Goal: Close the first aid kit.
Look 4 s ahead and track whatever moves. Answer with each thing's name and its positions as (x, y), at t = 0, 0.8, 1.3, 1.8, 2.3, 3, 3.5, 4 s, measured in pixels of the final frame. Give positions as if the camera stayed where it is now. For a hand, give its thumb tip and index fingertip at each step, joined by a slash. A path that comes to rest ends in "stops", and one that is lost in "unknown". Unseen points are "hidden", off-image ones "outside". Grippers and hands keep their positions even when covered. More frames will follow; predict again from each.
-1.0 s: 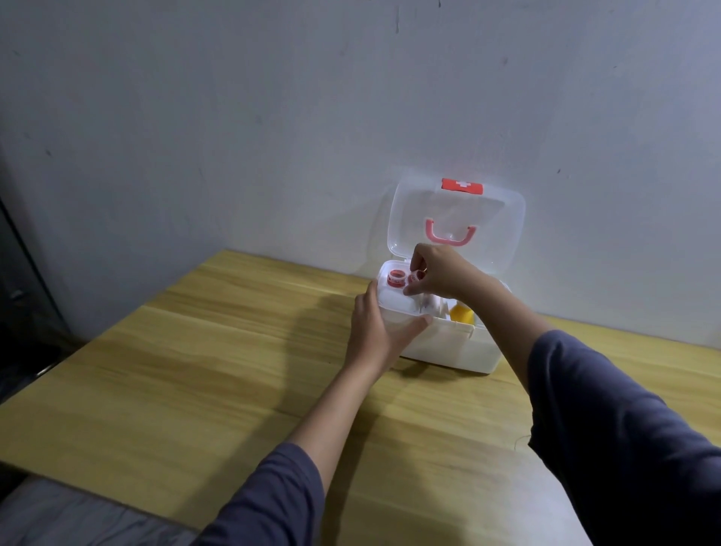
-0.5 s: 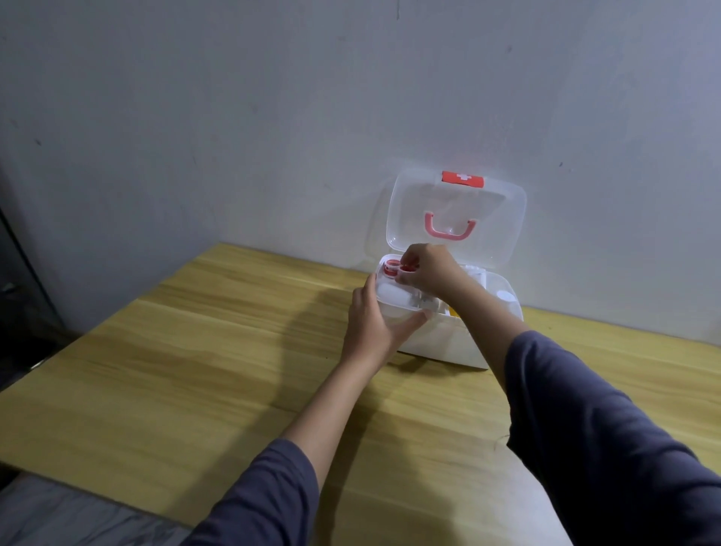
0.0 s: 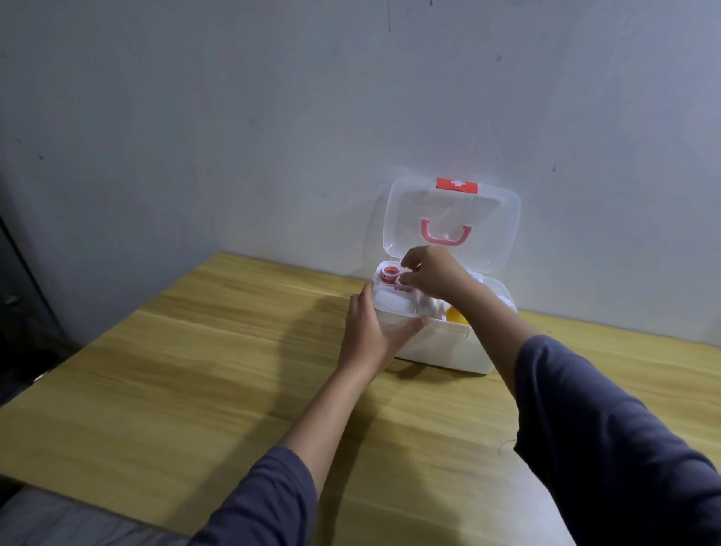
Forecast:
white first aid kit with clear lid and red latch: (443, 308) (445, 307) (450, 307) (456, 315) (458, 316) (456, 316) (460, 315) (481, 298)
left hand: (424, 318)/(376, 278) (425, 319)/(379, 276) (424, 317)/(380, 278) (434, 320)/(385, 284) (410, 293)/(386, 269) (408, 293)/(385, 268) (414, 293)/(391, 269) (441, 275)/(415, 254)
right hand: (403, 275)/(402, 263) (459, 184)/(459, 175) (475, 230)/(471, 221) (472, 327)/(464, 314) (463, 345)/(460, 324) (452, 332)/(459, 296) (484, 319)/(527, 282) (502, 301)/(549, 274)

